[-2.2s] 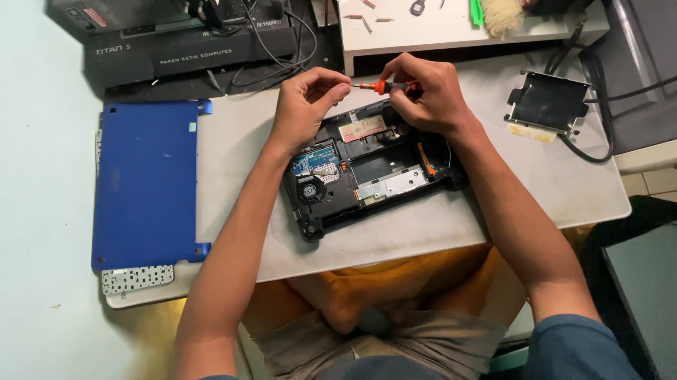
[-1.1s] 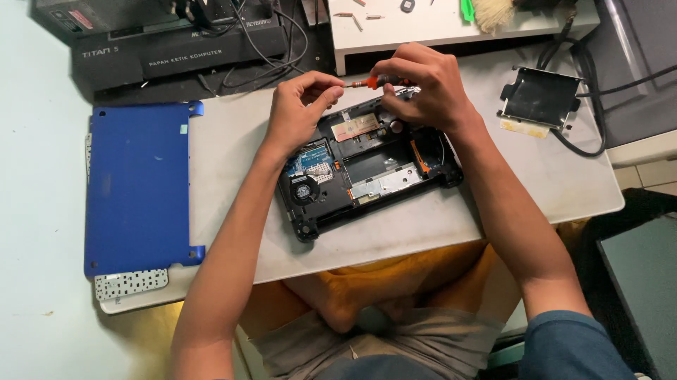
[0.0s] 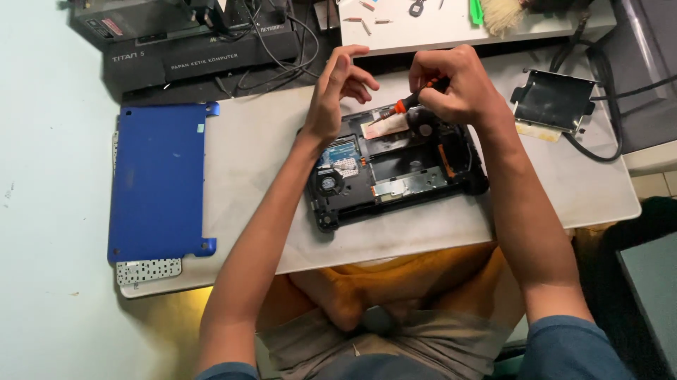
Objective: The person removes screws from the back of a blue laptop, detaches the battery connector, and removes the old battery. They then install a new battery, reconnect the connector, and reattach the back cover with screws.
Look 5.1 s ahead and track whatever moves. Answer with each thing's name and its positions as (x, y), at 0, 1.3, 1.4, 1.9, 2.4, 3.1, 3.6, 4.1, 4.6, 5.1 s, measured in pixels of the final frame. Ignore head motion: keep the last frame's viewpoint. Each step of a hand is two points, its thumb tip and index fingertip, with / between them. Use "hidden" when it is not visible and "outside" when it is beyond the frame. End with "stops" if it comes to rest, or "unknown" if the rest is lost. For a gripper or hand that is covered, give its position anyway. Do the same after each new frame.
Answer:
orange and black screwdriver: (410, 101) (322, 93) (321, 93) (304, 97) (293, 95) (284, 92) (285, 93) (276, 96) (285, 91) (280, 92)
left hand: (343, 57)/(371, 53) (304, 122)/(308, 113) (306, 124)/(307, 114) (303, 125)/(305, 115) (286, 115)/(293, 113) (306, 125)/(298, 111) (302, 125)/(288, 101) (293, 120)/(280, 113) (301, 121)/(298, 99) (302, 121)/(289, 110)
right hand: (431, 95)/(419, 92) (313, 76)/(321, 85) (312, 77)/(320, 86) (299, 85)/(300, 82) (276, 85)/(292, 70) (276, 95)/(285, 84) (274, 87)/(303, 89) (252, 103)/(287, 88) (263, 96)/(281, 72) (255, 95)/(276, 82)

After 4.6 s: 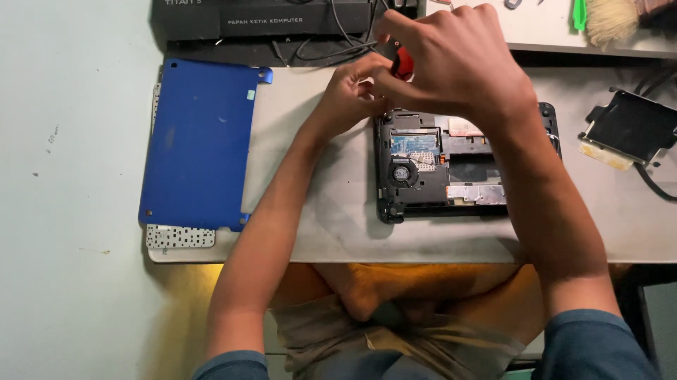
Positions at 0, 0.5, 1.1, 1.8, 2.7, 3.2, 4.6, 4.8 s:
orange and black screwdriver: (401, 65) (399, 66) (400, 69) (405, 73) (404, 64) (406, 71) (405, 85) (401, 84)
left hand: (393, 101)/(400, 76) (397, 102)/(390, 87) (401, 103)/(390, 78) (402, 108)/(403, 97) (400, 102)/(383, 89) (401, 107)/(408, 90) (385, 92)/(389, 87) (381, 89)/(389, 84)
right hand: (377, 67)/(398, 42) (371, 64)/(395, 53) (365, 66)/(419, 64) (391, 60)/(403, 49) (396, 78)/(414, 56) (390, 72)/(413, 66) (393, 88)/(412, 79) (386, 81)/(415, 77)

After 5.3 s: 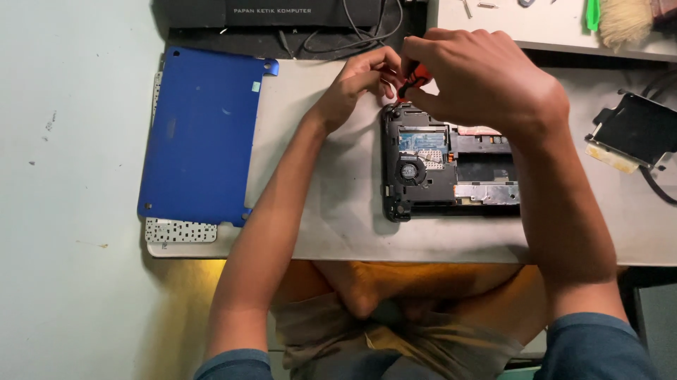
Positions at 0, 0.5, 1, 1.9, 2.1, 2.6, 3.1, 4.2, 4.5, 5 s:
orange and black screwdriver: (414, 79) (405, 84) (395, 83) (415, 77) (414, 76) (420, 76) (542, 78) (574, 97) (569, 128) (569, 128)
left hand: (386, 81)/(400, 79) (389, 81)/(394, 80) (391, 79)/(388, 79) (392, 83)/(404, 80) (391, 82)/(404, 79) (393, 72)/(402, 77) (464, 128)/(437, 105) (422, 94)/(412, 94) (417, 94)/(410, 93) (413, 96)/(407, 92)
right hand: (408, 94)/(424, 71) (394, 90)/(411, 73) (390, 86)/(409, 72) (402, 91)/(440, 71) (397, 91)/(438, 66) (413, 93)/(430, 74) (542, 89)/(550, 80) (560, 96)/(557, 86) (584, 115)/(585, 106) (610, 142)/(609, 134)

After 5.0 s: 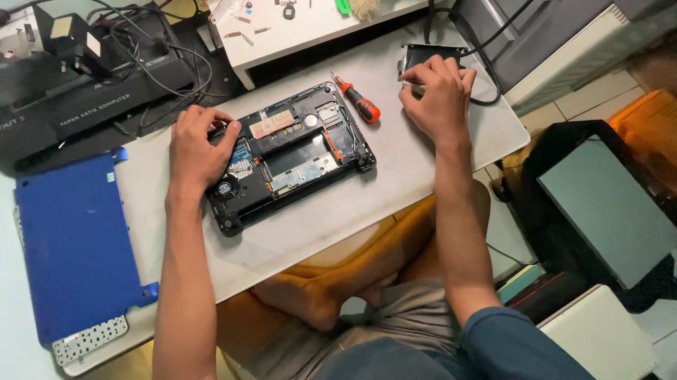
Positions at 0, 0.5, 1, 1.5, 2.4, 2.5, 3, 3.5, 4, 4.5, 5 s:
flat black drive caddy with metal tabs: (432, 65) (360, 63) (324, 143) (318, 147) (318, 150) (318, 149) (319, 149) (318, 146) (316, 148) stops
left hand: (236, 124)/(232, 124) (237, 117)/(233, 121) (242, 114)/(236, 121) (241, 112)/(236, 120) (241, 112)/(238, 118) (242, 111)/(238, 118) (243, 111)/(239, 118) (243, 111)/(239, 117) (294, 142)/(280, 125) (275, 127)/(272, 130) (278, 133)/(277, 126)
right hand: (408, 88)/(404, 82) (361, 13)/(368, 38) (279, 132)/(288, 128) (279, 140)/(287, 133) (284, 143)/(288, 133) (285, 142)/(287, 135) (283, 140)/(281, 134) (278, 141)/(276, 131) (336, 124)/(335, 119) (338, 112)/(334, 112) (340, 124)/(333, 126)

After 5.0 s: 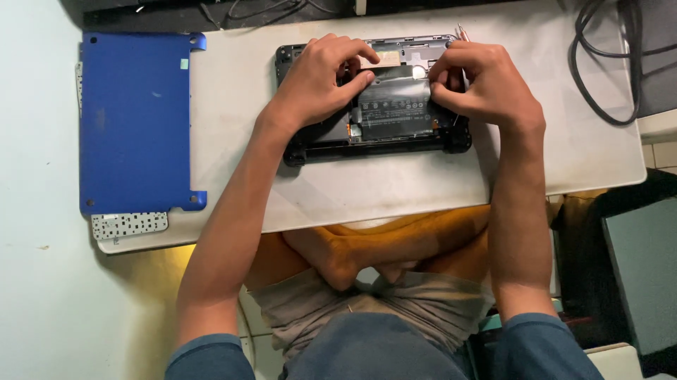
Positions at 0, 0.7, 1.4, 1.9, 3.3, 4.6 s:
left hand: (372, 76)/(375, 66) (367, 82)/(359, 78) (372, 85)/(357, 82) (373, 77)/(356, 78) (373, 83)/(360, 83) (365, 85)/(359, 85)
right hand: (441, 87)/(433, 87) (441, 124)/(439, 125) (434, 126)/(435, 125) (431, 132)/(435, 129) (433, 137)/(431, 125) (454, 111)/(460, 109)

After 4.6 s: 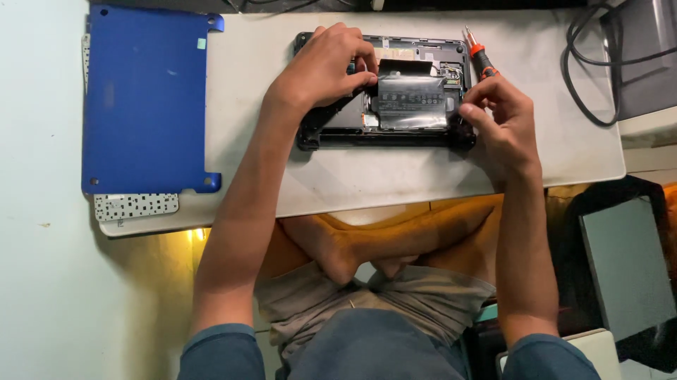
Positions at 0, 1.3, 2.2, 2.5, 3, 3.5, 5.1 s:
left hand: (377, 79)/(371, 79) (365, 69)/(368, 71) (368, 80)/(360, 51) (366, 78)/(359, 53) (387, 89)/(386, 48) (386, 87)/(378, 63) (428, 119)/(440, 64)
right hand: (463, 107)/(469, 106) (448, 83)/(444, 77) (448, 82)/(442, 80) (445, 89)/(439, 85) (457, 112)/(450, 69) (432, 127)/(442, 125) (455, 84)/(461, 52)

